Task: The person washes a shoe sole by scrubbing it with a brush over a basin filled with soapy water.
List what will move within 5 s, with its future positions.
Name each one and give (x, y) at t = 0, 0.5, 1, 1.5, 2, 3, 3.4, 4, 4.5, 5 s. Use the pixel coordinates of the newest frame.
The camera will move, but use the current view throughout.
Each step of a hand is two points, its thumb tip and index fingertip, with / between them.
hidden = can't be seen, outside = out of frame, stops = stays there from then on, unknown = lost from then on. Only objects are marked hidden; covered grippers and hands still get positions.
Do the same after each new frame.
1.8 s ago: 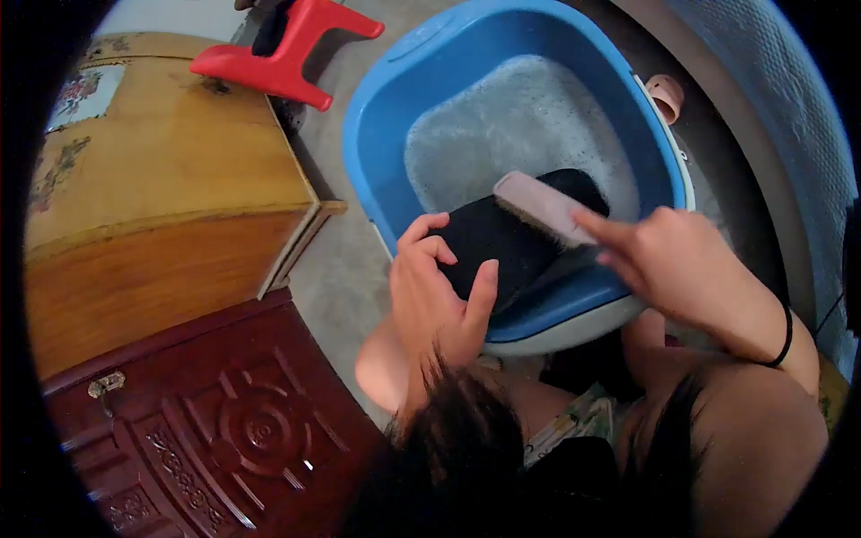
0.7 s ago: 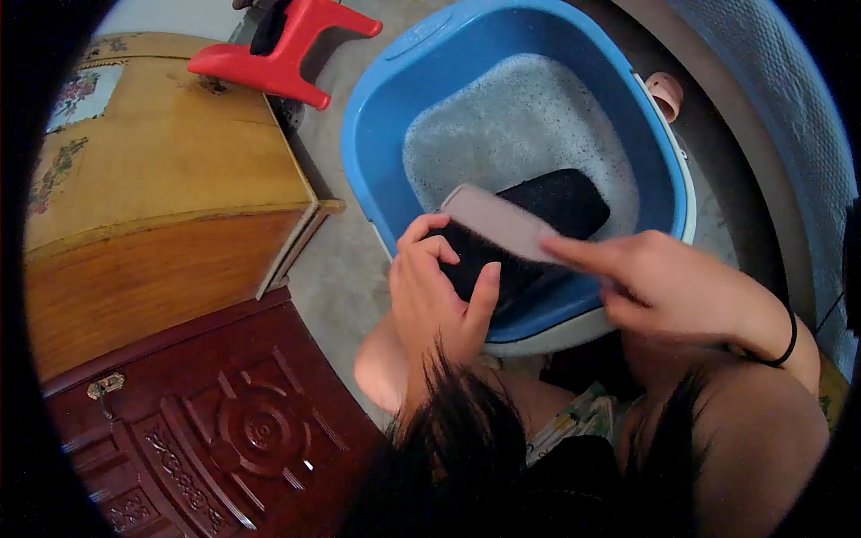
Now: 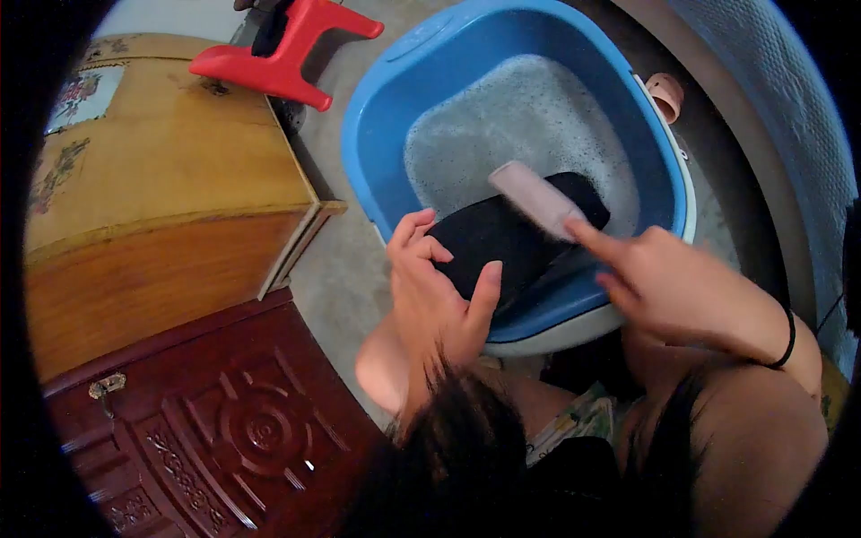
black shoe: (511, 242) (517, 238) (511, 250) (511, 245) (512, 245) (520, 231) (523, 228) (519, 246) (524, 234) (522, 237)
pale pink scrub brush: (562, 219) (521, 282) (549, 223) (577, 202) (550, 223) (527, 261) (531, 259) (546, 238) (540, 246) (540, 238)
left hand: (492, 266)/(441, 249) (491, 271)/(439, 253) (495, 271)/(440, 251) (489, 267)/(438, 247) (500, 271)/(443, 249) (502, 269)/(450, 244) (503, 268)/(454, 243) (505, 266)/(456, 237) (508, 269)/(464, 229) (510, 268)/(466, 224)
right hand: (609, 285)/(574, 228) (608, 320)/(555, 275) (613, 273)/(561, 221) (626, 251)/(585, 202) (612, 279)/(556, 230) (602, 304)/(545, 273) (610, 297)/(555, 263) (612, 286)/(565, 253) (611, 298)/(559, 258) (616, 283)/(554, 243)

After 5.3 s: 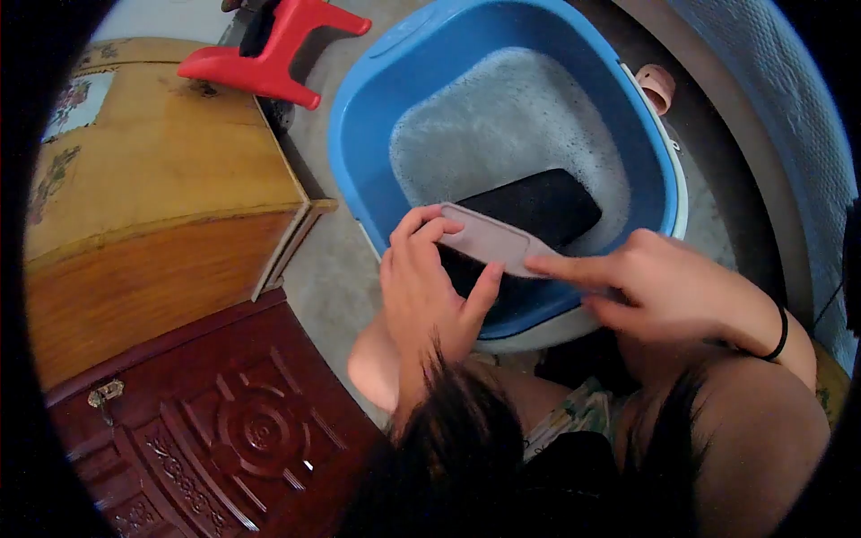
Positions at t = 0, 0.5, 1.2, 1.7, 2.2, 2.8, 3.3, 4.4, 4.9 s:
black shoe: (511, 222) (511, 236) (517, 228) (515, 243) (512, 250) (514, 244) (516, 252) (521, 248) (519, 243)
pale pink scrub brush: (522, 254) (534, 239) (534, 252) (560, 218) (545, 230) (555, 214) (548, 230) (568, 167) (570, 151)
left hand: (497, 266)/(452, 223) (497, 265)/(454, 219) (500, 264)/(458, 216) (501, 264)/(461, 218) (502, 264)/(462, 218) (502, 267)/(464, 219) (502, 267)/(465, 217) (502, 320)/(468, 221) (486, 311)/(459, 227)
right hand: (602, 299)/(544, 266) (610, 284)/(551, 242) (605, 308)/(547, 262) (621, 275)/(570, 224) (614, 285)/(564, 242) (618, 276)/(571, 235) (614, 287)/(567, 247) (627, 242)/(585, 164) (617, 226)/(599, 156)

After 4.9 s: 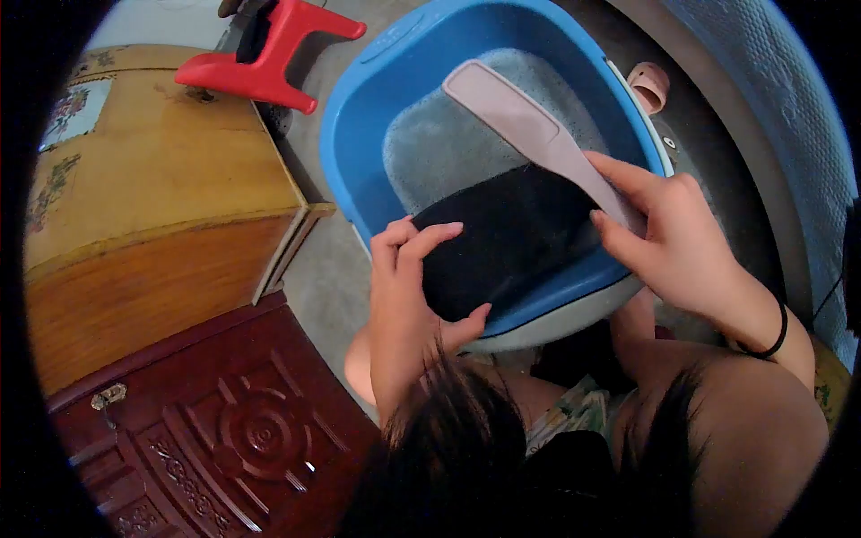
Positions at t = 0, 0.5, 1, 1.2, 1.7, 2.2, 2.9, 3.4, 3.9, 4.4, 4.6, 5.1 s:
black shoe: (506, 238) (484, 219) (517, 239) (538, 249) (538, 244) (539, 248) (537, 265) (534, 243) (531, 235) (534, 248) stops
pale pink scrub brush: (552, 145) (663, 78) (664, 88) (698, 104) (713, 110) (670, 123) (593, 232) (576, 228) (564, 268) (615, 213) (587, 251) (576, 234)
left hand: (476, 306)/(446, 223) (470, 316)/(373, 265) (489, 342)/(403, 308) (504, 344)/(422, 277) (489, 316)/(403, 218) (451, 257)/(430, 217) (431, 252)/(429, 222) (429, 248)/(428, 216) (430, 247)/(431, 219) (431, 250)/(432, 219) (430, 249)/(433, 219) (428, 242)/(434, 216)
right hand: (600, 217)/(580, 149) (614, 134)/(633, 112) (627, 134)/(638, 123) (669, 157)/(675, 139) (676, 166)/(685, 143) (679, 184)/(678, 123) (666, 263)/(613, 226) (653, 225)/(596, 217) (633, 256)/(590, 248) (659, 234)/(635, 193) (637, 259)/(610, 221) (618, 242)/(601, 211)

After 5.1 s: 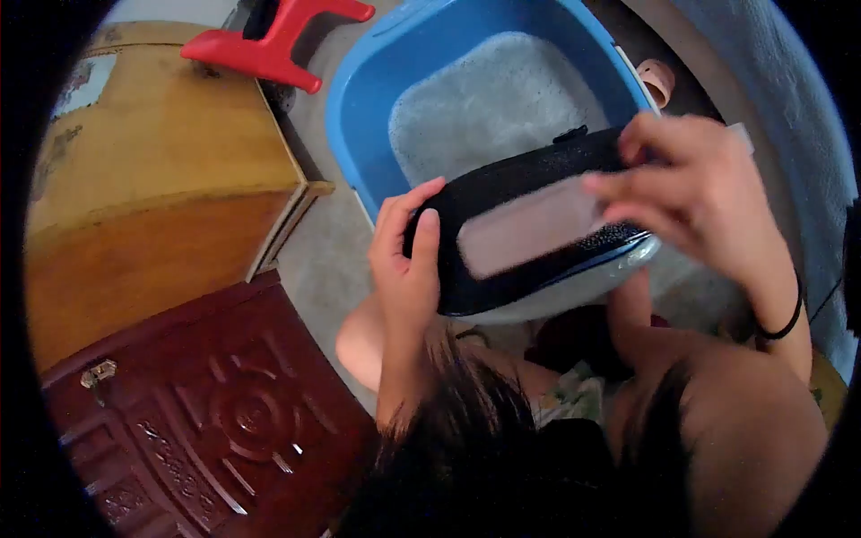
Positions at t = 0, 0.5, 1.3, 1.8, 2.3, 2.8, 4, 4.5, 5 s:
black shoe: (538, 215) (541, 236) (534, 235) (537, 235) (518, 217) (535, 214) (533, 226) (537, 225) (545, 220)
pale pink scrub brush: (581, 206) (597, 201) (596, 172) (609, 204) (558, 238) (538, 261) (625, 191) (645, 171) (676, 156)
left hand: (428, 210)/(435, 184) (421, 210)/(428, 187) (428, 220)/(428, 192) (413, 215)/(425, 192) (417, 211)/(425, 189) (414, 210)/(428, 189) (401, 205)/(429, 188) (413, 205)/(429, 184) (416, 202)/(430, 183)
right hand: (624, 216)/(608, 184) (616, 205)/(623, 184) (612, 169)/(623, 164) (628, 193)/(644, 191) (578, 236)/(584, 224) (551, 255)/(573, 250) (625, 153)/(654, 161) (644, 139)/(679, 139) (677, 117)/(715, 142)

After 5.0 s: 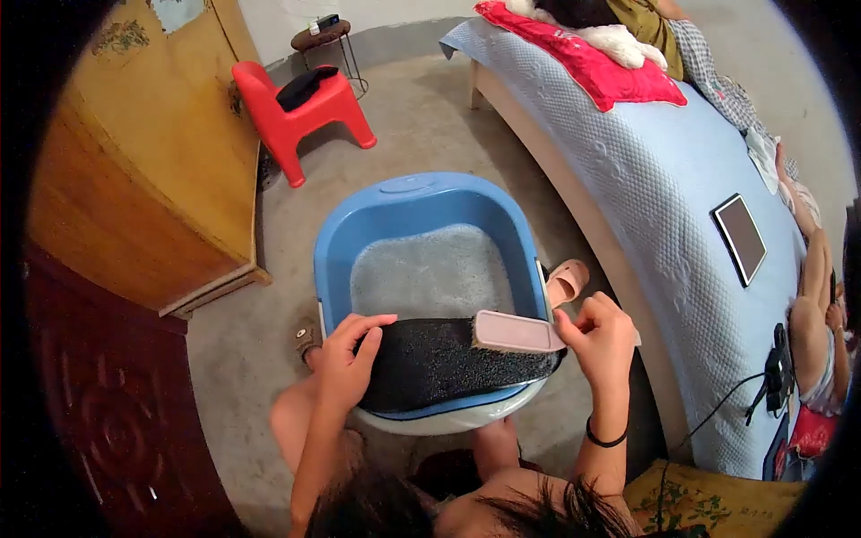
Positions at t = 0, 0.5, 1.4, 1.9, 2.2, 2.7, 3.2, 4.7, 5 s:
pale pink scrub brush: (549, 336) (540, 344) (503, 354) (536, 346) (467, 366) (475, 364) (541, 344) (482, 363) (520, 362)
right hand: (555, 313)/(578, 329) (550, 320)/(575, 330) (516, 323)/(535, 341) (553, 318)/(576, 339) (476, 334)/(495, 346) (486, 331)/(507, 348) (559, 317)/(577, 336) (495, 329)/(510, 342) (538, 331)/(554, 345)

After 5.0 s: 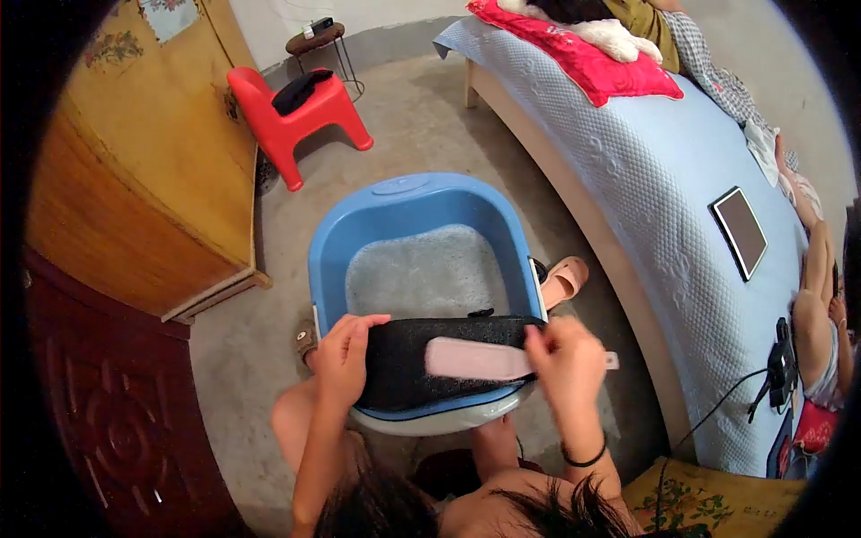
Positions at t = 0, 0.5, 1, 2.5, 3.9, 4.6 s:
pale pink scrub brush: (511, 362) (457, 380) (501, 359) (449, 390) (508, 363) (508, 370)
right hand: (529, 331)/(546, 345) (470, 342)/(492, 358) (518, 327)/(534, 342) (457, 354)/(474, 365) (528, 329)/(543, 344) (526, 334)/(543, 350)

